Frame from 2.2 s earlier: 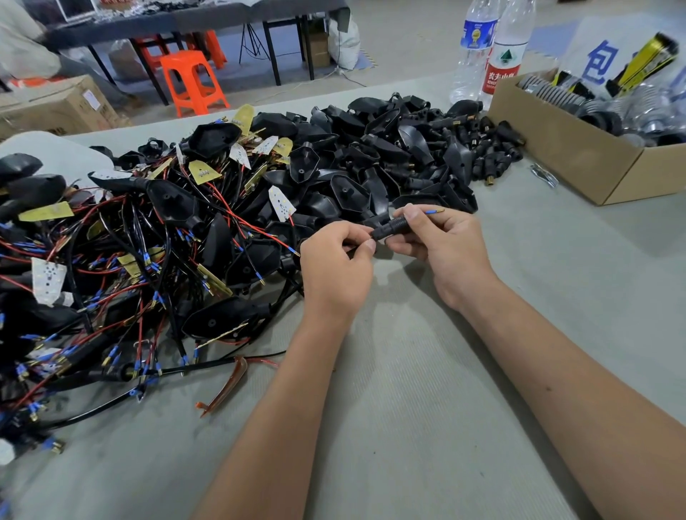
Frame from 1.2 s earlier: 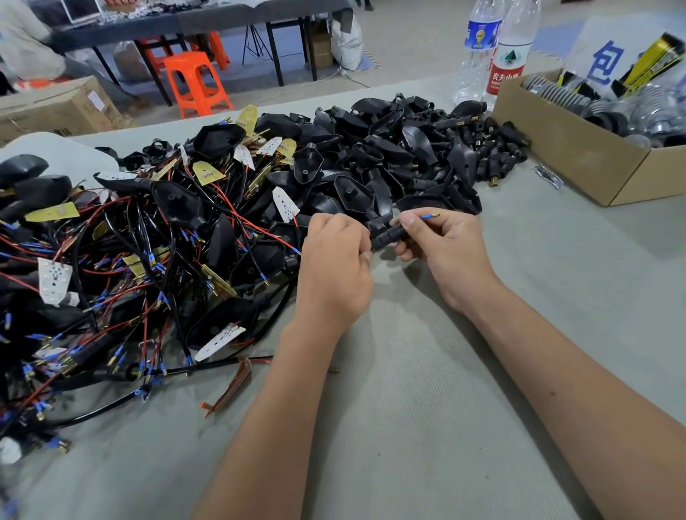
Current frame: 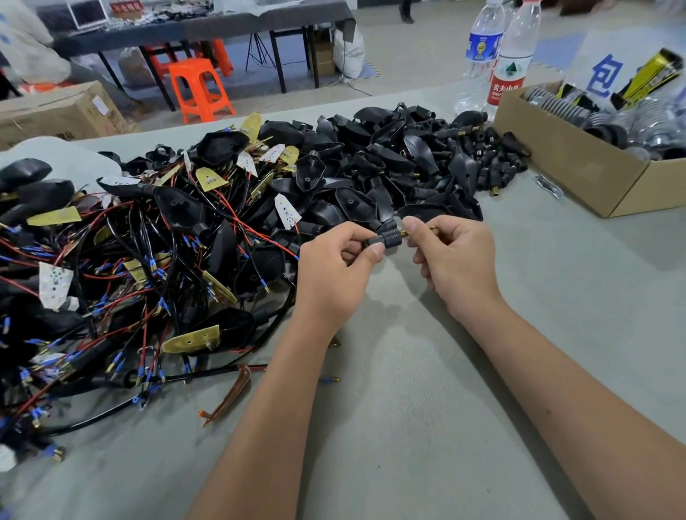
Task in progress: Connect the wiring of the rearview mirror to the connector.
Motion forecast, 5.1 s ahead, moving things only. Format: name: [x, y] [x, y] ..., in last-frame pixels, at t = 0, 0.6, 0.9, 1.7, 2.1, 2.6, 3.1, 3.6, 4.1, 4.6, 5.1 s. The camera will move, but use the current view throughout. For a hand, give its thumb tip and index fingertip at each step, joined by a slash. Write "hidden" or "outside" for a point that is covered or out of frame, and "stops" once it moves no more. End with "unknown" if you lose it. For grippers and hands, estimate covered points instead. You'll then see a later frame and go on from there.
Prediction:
black cylindrical connector stem: [385, 239] [376, 236] [381, 243] [391, 237] [393, 240] [393, 240] [381, 244] [365, 254] [361, 249] [378, 249] [382, 250]
black mirror housing with wired LED board: [214, 330] [218, 330] [219, 331] [219, 329] [220, 329] [221, 327] [215, 324] [250, 317] [254, 316] [318, 273] [306, 265]
left hand: [376, 247]/[381, 243] [369, 243]/[368, 237] [375, 252]/[374, 244] [382, 255]/[379, 248] [365, 260]/[366, 251] [361, 258]/[366, 251] [389, 255]/[376, 233] [369, 261]/[363, 251] [370, 256]/[363, 236] [306, 217]/[306, 250] [326, 279]/[315, 262]
right hand: [408, 216]/[409, 245] [425, 207]/[420, 231] [435, 205]/[429, 231] [408, 225]/[409, 224] [415, 227]/[420, 227] [423, 224]/[433, 229] [418, 223]/[426, 231] [463, 209]/[481, 208] [376, 245]/[373, 219] [381, 258]/[381, 243] [388, 253]/[403, 261]

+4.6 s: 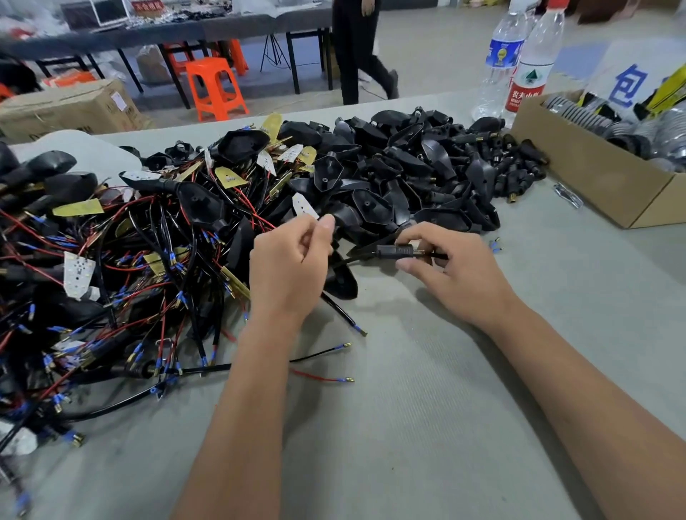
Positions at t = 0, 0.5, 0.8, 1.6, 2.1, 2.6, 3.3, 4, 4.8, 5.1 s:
black cylindrical connector stem: [394, 252] [399, 252] [386, 255] [382, 259] [383, 256] [383, 247] [376, 260] [376, 262] [398, 259] [403, 255]
black mirror housing with wired LED board: [334, 273] [323, 264] [328, 264] [325, 269] [320, 261] [320, 253] [321, 259] [322, 258] [346, 258] [349, 255]
left hand: [325, 217]/[324, 249] [342, 279]/[333, 262] [336, 275]/[327, 265] [350, 283]/[346, 254] [340, 272]/[347, 253] [330, 262]/[348, 243] [332, 259]/[348, 245] [345, 274]/[348, 244] [357, 279]/[346, 253] [341, 264]/[343, 249]
right hand: [397, 261]/[398, 246] [405, 256]/[419, 264] [399, 260]/[400, 255] [395, 262]/[394, 248] [396, 261]/[393, 260] [400, 248]/[399, 241] [384, 268]/[380, 249] [387, 268]/[384, 253] [390, 267]/[387, 250] [393, 262]/[392, 247]

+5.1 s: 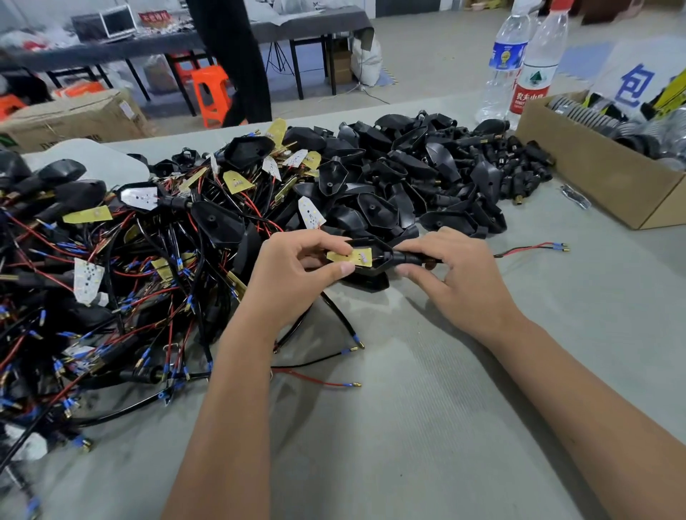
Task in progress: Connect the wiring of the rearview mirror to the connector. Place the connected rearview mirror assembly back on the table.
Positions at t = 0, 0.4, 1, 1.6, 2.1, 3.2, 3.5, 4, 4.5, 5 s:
black cylindrical connector stem: [408, 258] [405, 262] [404, 258] [408, 252] [368, 242] [391, 235] [318, 228] outside outside outside
black mirror housing with wired LED board: [355, 258] [359, 260] [355, 255] [355, 252] [320, 242] [350, 203] [284, 172] [5, 154] outside outside
left hand: [347, 268]/[349, 253] [350, 270]/[348, 259] [349, 231]/[348, 251] [339, 241]/[344, 245] [301, 232]/[303, 231] [361, 214]/[368, 217] [327, 190]/[350, 217] outside outside [219, 239]/[234, 222]
right hand: [399, 266]/[398, 251] [397, 270]/[395, 251] [395, 265]/[398, 248] [403, 257]/[398, 243] [423, 259]/[420, 258] [402, 246]/[402, 249] [329, 208]/[322, 242] [17, 186]/[11, 210] outside [272, 199]/[262, 190]

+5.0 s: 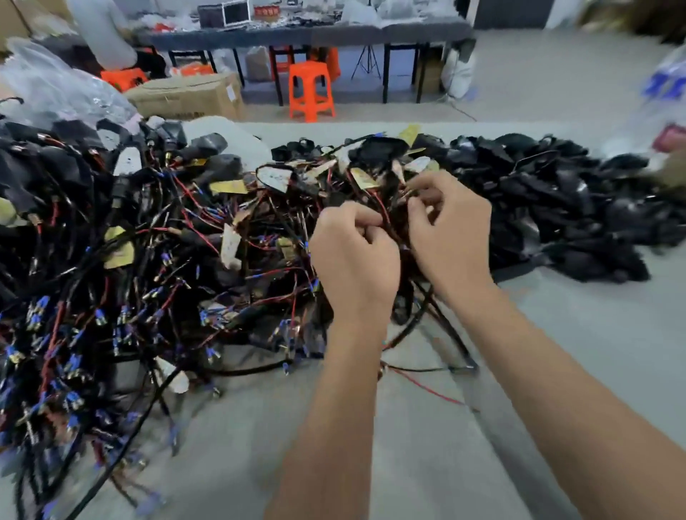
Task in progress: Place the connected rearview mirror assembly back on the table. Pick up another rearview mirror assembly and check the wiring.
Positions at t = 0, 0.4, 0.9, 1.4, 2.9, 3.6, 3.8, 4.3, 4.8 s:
black mirror housing shell: hidden hidden [491, 245] [515, 250] [402, 223] [460, 247] [445, 245] [442, 238] [486, 258]
LED board with red and black cable: hidden hidden hidden hidden [453, 223] [570, 213] [566, 212] [564, 210] [581, 224]
left hand: [362, 232]/[379, 218] [441, 240]/[462, 233] [505, 235]/[505, 247] [511, 240]/[515, 234] [389, 223]/[390, 225] [457, 250]/[451, 233] [461, 235]/[448, 237] [464, 229]/[448, 238] [467, 215]/[499, 252]
right hand: [417, 202]/[408, 192] [488, 264]/[502, 247] [512, 276]/[512, 269] [559, 256]/[550, 268] [601, 231]/[612, 248] [639, 240]/[639, 230] [580, 250]/[570, 238] [554, 254]/[548, 242] [565, 246]/[564, 253]

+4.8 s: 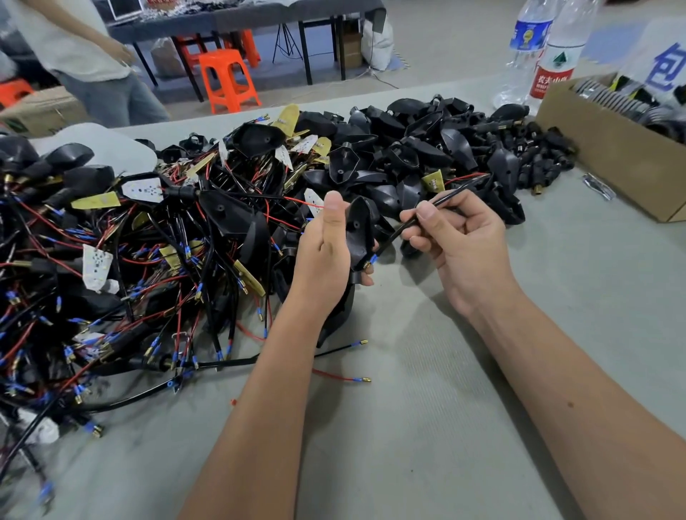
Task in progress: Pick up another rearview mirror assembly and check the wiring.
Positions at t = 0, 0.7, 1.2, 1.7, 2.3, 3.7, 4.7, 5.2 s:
black mirror housing shell: [359, 231] [387, 238] [355, 208] [334, 204] [334, 217] [324, 220] [360, 227] [363, 229]
LED board with red and black cable: [433, 181] [437, 182] [423, 178] [380, 185] [374, 178] [351, 197] [384, 221] [380, 224]
left hand: [327, 191]/[374, 222] [388, 231]/[402, 200] [347, 214]/[356, 206] [320, 197]/[352, 196] [353, 223]/[351, 213] [343, 211]/[351, 219] [362, 233]/[370, 231] [353, 244]/[377, 241]
right hand: [422, 205]/[428, 212] [404, 217]/[413, 242] [370, 252]/[389, 258] [370, 331]/[386, 315] [356, 273]/[355, 291] [356, 249]/[359, 280] [388, 229]/[387, 229] [386, 231]/[385, 231]

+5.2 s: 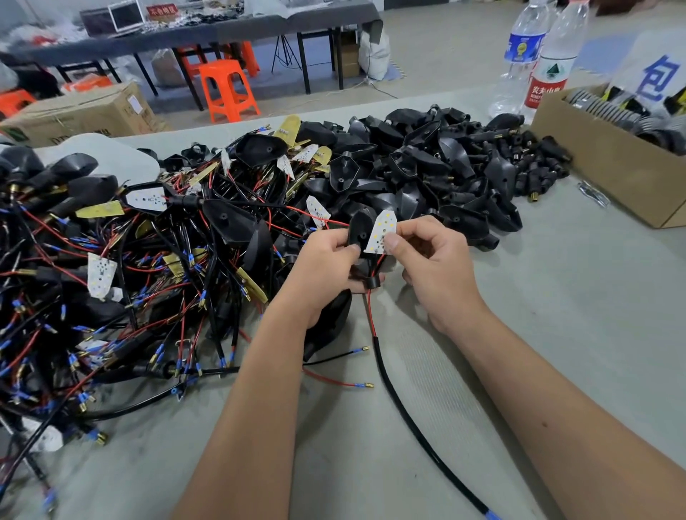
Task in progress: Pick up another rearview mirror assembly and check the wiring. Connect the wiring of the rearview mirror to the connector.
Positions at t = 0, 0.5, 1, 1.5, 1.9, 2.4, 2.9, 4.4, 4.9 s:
black mirror housing shell: [363, 236] [367, 240] [376, 245] [378, 248] [378, 242] [354, 222] [339, 228] [199, 305] [249, 300]
LED board with red and black cable: [381, 232] [373, 238] [376, 239] [377, 241] [376, 232] [352, 219] [338, 226] [200, 309] [244, 302]
left hand: [354, 251]/[378, 248] [352, 266]/[382, 250] [368, 259]/[386, 248] [366, 252]/[381, 243] [376, 249]/[383, 241] [355, 236]/[357, 231] [331, 222]/[335, 218] [376, 236]/[381, 233] [351, 237]/[353, 236]
right hand: [386, 238]/[385, 238] [381, 244]/[376, 242] [387, 237]/[384, 240] [388, 235]/[386, 247] [384, 235]/[387, 239] [378, 235]/[390, 243] [363, 268]/[366, 253] [429, 220]/[427, 240] [472, 190]/[453, 201]

